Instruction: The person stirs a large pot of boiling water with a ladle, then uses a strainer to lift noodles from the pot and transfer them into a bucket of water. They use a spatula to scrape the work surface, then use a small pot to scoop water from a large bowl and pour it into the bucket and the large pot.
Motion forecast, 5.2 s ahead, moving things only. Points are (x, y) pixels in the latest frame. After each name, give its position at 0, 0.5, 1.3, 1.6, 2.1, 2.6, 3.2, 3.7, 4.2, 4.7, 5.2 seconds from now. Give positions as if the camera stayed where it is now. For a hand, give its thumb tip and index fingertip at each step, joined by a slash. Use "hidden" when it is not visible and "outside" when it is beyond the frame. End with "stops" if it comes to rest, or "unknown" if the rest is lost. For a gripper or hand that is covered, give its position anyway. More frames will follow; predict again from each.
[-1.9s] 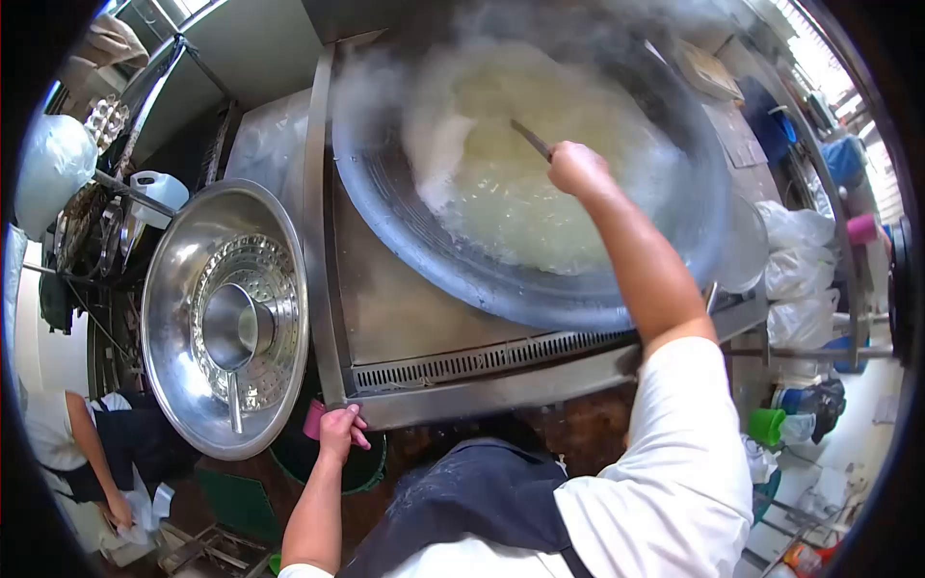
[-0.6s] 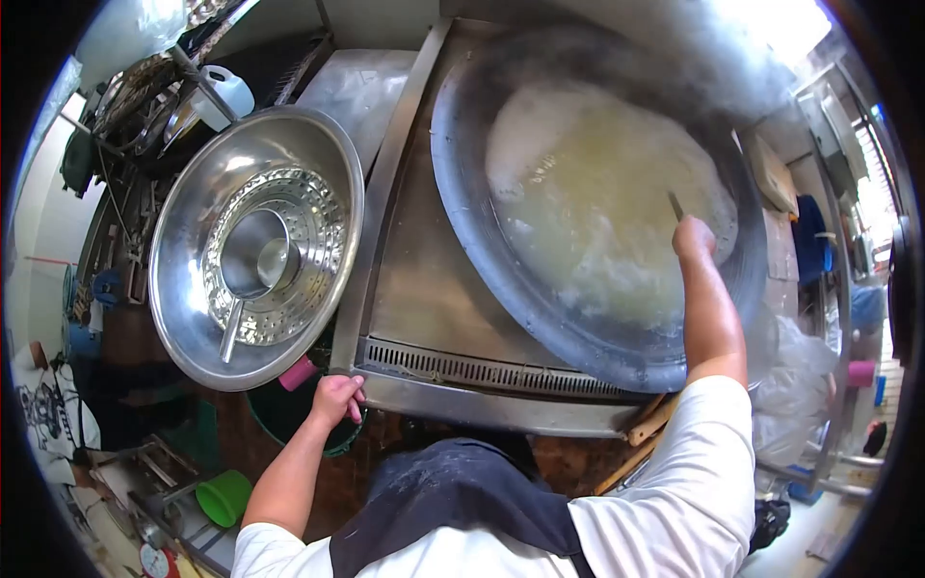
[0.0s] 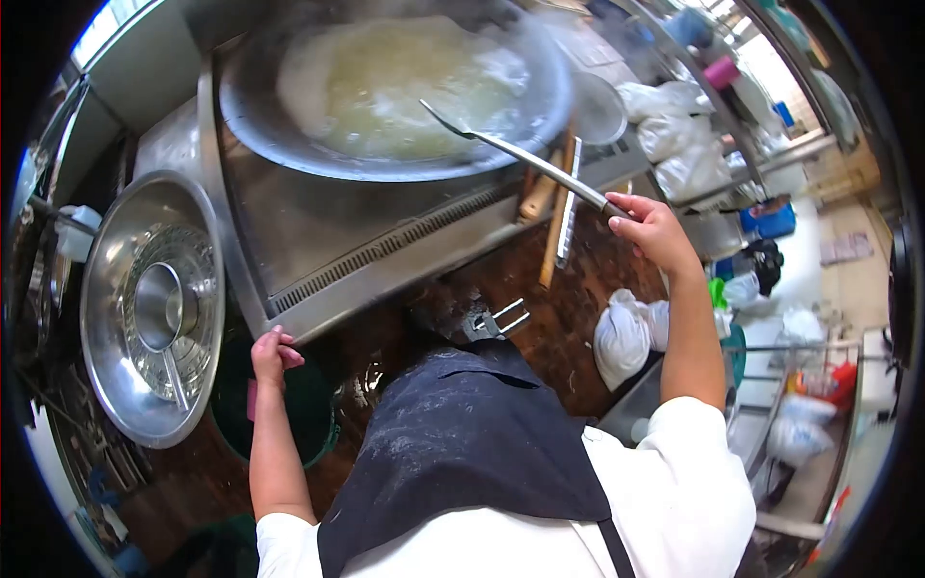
long metal spatula: (523, 155) (745, 229) (709, 167) (734, 170) (734, 170) (734, 170) (734, 170) (734, 170) (734, 170) (734, 170) hidden
mesh strainer with wooden handle: (549, 176) (549, 176) (549, 176) (576, 163) (583, 176) (603, 166) (602, 154) (645, 157) (674, 113) (719, 114) (722, 132)
long wooden stick: (558, 210) (558, 210) (558, 210) (558, 210) (602, 185) (582, 174) (585, 157) (576, 151) (578, 158) (581, 142) (552, 202)
long dark wooden stick: (529, 179) (529, 179) (529, 179) (529, 179) (534, 170) (549, 168) (552, 157) (547, 153) (555, 148) (552, 145) hidden
left hand: (277, 327)/(288, 340) (423, 368)/(422, 378) (554, 209)/(532, 207) (540, 202)/(527, 205) (564, 211)/(548, 211) (579, 202)/(563, 211) (584, 221)/(568, 218) (565, 230)/(545, 222) (580, 227)/(557, 219) (579, 197)/(548, 208) (512, 319)/(487, 306)
right hand: (614, 222)/(609, 201) (756, 277)/(758, 258) (678, 204)/(677, 189) (628, 198)/(620, 198) (605, 217)/(589, 228) (576, 218)/(562, 211) (581, 184)/(563, 190) (633, 192)/(629, 194) (662, 172)/(661, 165) (708, 196)/(701, 176) (692, 177)/(689, 179)

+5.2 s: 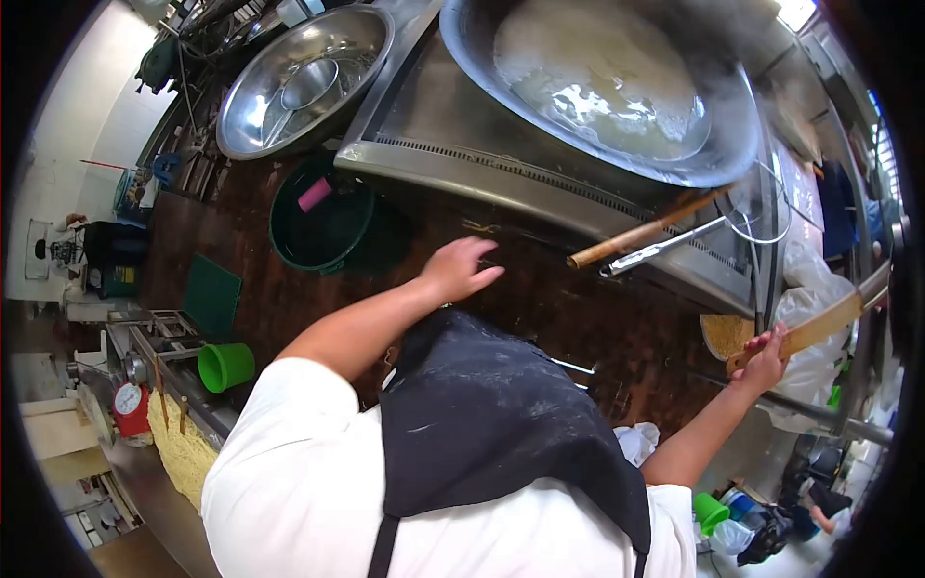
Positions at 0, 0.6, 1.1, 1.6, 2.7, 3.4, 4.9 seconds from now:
mesh strainer with wooden handle: (846, 308) (866, 194) (739, 107) (640, 89) (640, 106) (524, 99) (212, 160)
left hand: (498, 272)/(492, 246) (325, 243)/(319, 253) (311, 263)/(308, 273) (349, 239)/(348, 250) (344, 223)/(341, 231) (330, 248)/(328, 257) (240, 318)/(244, 325)
right hand: (782, 321)/(778, 323) (744, 192)/(761, 186) (712, 130)/(716, 133) (630, 117)/(634, 120) (618, 143)/(624, 145) (514, 130)/(501, 129) (181, 235)/(192, 230)

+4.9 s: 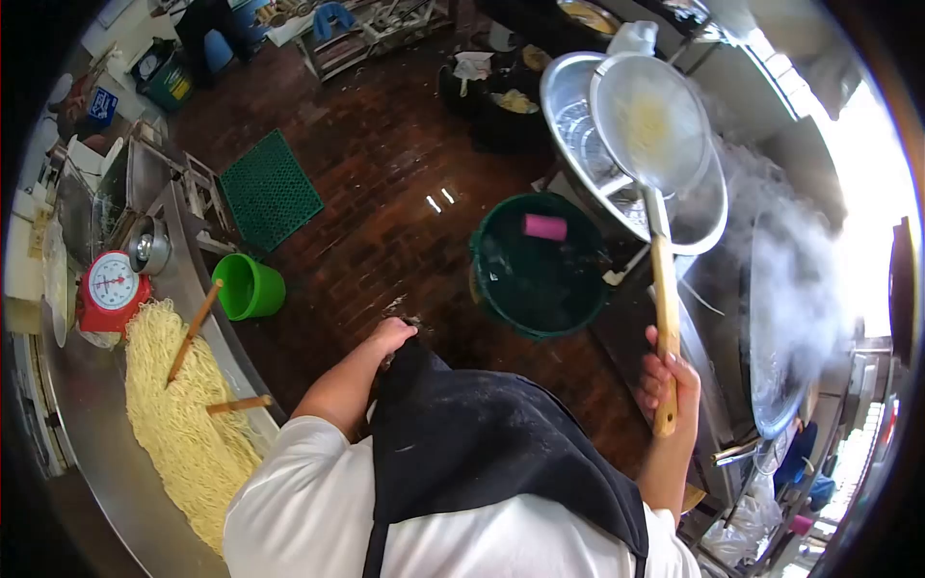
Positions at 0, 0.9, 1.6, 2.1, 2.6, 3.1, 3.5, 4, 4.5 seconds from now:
mesh strainer with wooden handle: (658, 224) (500, 56) (510, 84) (576, 56) (783, 320) (815, 396) (805, 398) (790, 342) (782, 309)
left hand: (416, 331)/(408, 337) (328, 200)/(330, 203) (321, 232)/(317, 241) (354, 221)/(344, 228) (430, 256)/(419, 261) (483, 285)/(472, 289) (540, 288)/(529, 292) (600, 315)/(591, 317) (590, 322)/(580, 324)
right hand: (673, 351)/(653, 330) (484, 104)/(491, 104) (506, 116)/(517, 105) (533, 152)/(573, 134) (715, 373)/(718, 374) (772, 413)/(768, 418) (784, 405)/(783, 407) (774, 357)/(773, 359) (774, 334)/(770, 332)

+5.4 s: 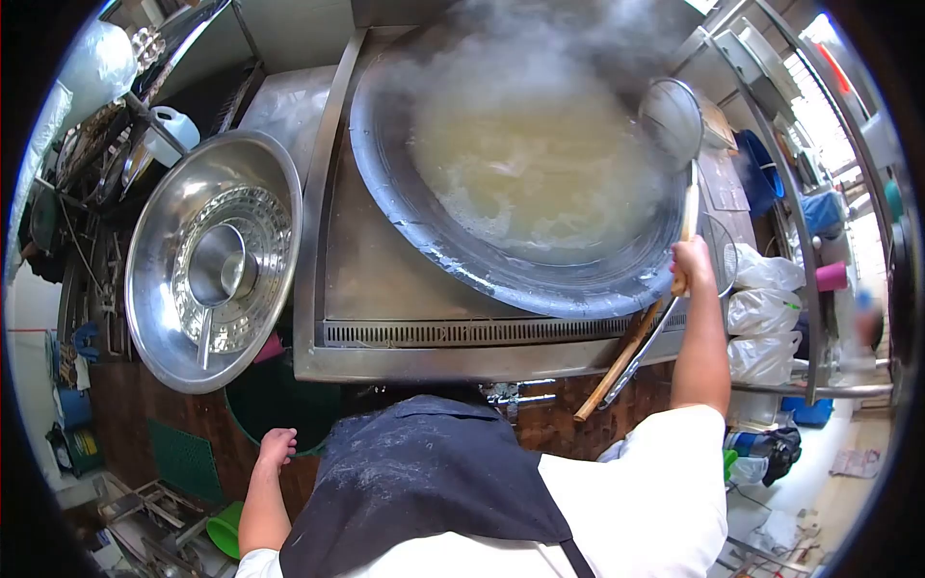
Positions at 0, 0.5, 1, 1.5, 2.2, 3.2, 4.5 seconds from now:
mesh strainer with wooden handle: (692, 185) (577, 205) (505, 232) (564, 230) (606, 269) (408, 354) (128, 487)
left hand: (294, 431)/(294, 434) (306, 442)/(307, 448) (299, 440)/(298, 446) (312, 406)/(308, 409) (319, 434)/(318, 439) (282, 478)/(285, 482) (218, 521)/(224, 528)
right hand: (674, 246)/(675, 245) (586, 272)/(588, 267) (544, 303)/(533, 300) (601, 321)/(585, 310) (629, 346)/(627, 337) (419, 451)/(419, 427) (159, 528)/(164, 517)

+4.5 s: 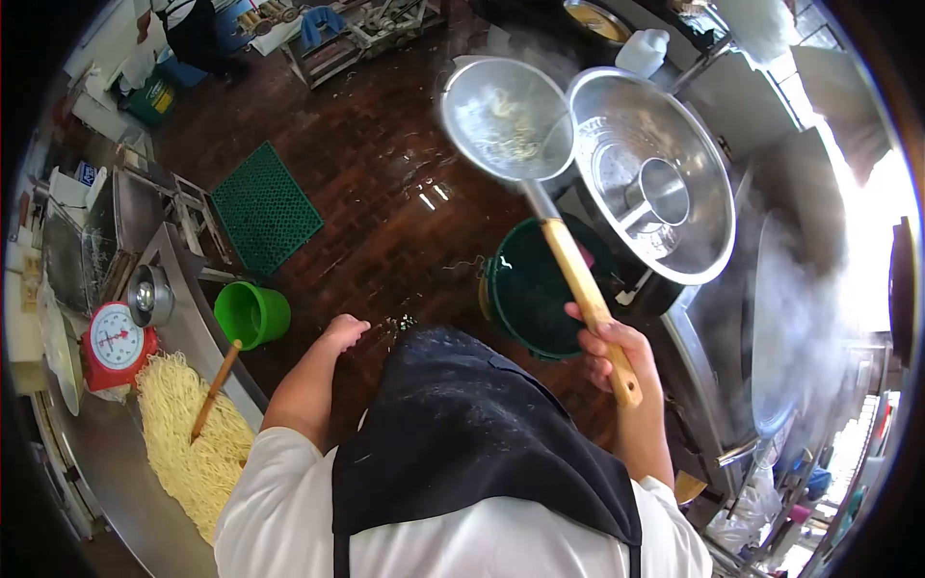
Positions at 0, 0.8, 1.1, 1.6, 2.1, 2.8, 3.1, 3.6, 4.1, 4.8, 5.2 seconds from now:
mesh strainer with wooden handle: (546, 214) (516, 90) (518, 83) (511, 101) (602, 289) (752, 421) (808, 426) (809, 401) (781, 372) (782, 386) (783, 407)
left hand: (368, 323)/(360, 336) (310, 315)/(311, 321) (322, 289)/(321, 294) (408, 219)/(420, 236) (603, 380)/(599, 379) (590, 405)/(577, 399) (600, 351)/(588, 352) (616, 415)/(606, 418) (646, 408)/(639, 411) (593, 415)/(582, 418) (570, 427)/(559, 431)
right hand: (606, 322)/(575, 308) (510, 122)/(522, 108) (510, 127)/(524, 110) (518, 211)/(522, 179) (566, 431)/(569, 409) (709, 461)/(703, 465) (771, 454)/(767, 455) (791, 421)/(792, 420) (767, 399)/(767, 401) (772, 426)/(766, 421) (770, 458)/(763, 449)

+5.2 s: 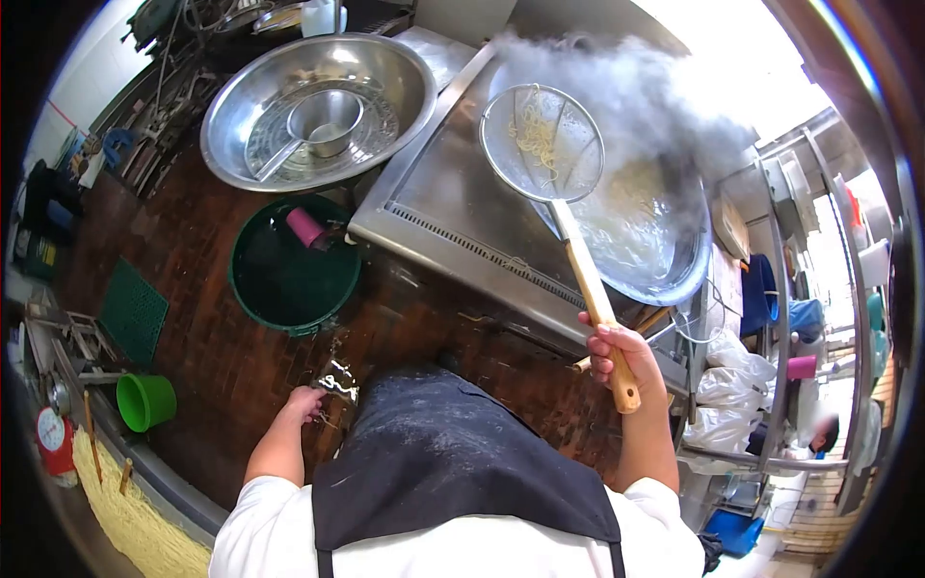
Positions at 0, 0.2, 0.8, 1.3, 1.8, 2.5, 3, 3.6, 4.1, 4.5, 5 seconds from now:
mesh strainer with wooden handle: (568, 231) (535, 225) (263, 182) (121, 242) (201, 127) (204, 128) (145, 207) (451, 222) (610, 240) (631, 223) (714, 228)
left hand: (324, 392)/(321, 400) (313, 390)/(312, 398) (272, 443)/(275, 450) (196, 423)/(200, 428) (153, 409)/(160, 417) (146, 371)/(151, 377) (183, 389)/(187, 397) (233, 414)/(232, 420) (380, 335)/(375, 337) (350, 336)/(345, 344) (332, 352)/(327, 360)
right hand: (604, 328)/(585, 318) (583, 333)/(562, 319) (340, 268)/(334, 260) (141, 271)/(145, 274) (200, 170)/(204, 166) (202, 166)/(214, 145) (167, 300)/(177, 285) (416, 355)/(425, 358) (596, 323)/(598, 319) (622, 303)/(626, 298) (697, 270)/(697, 270)

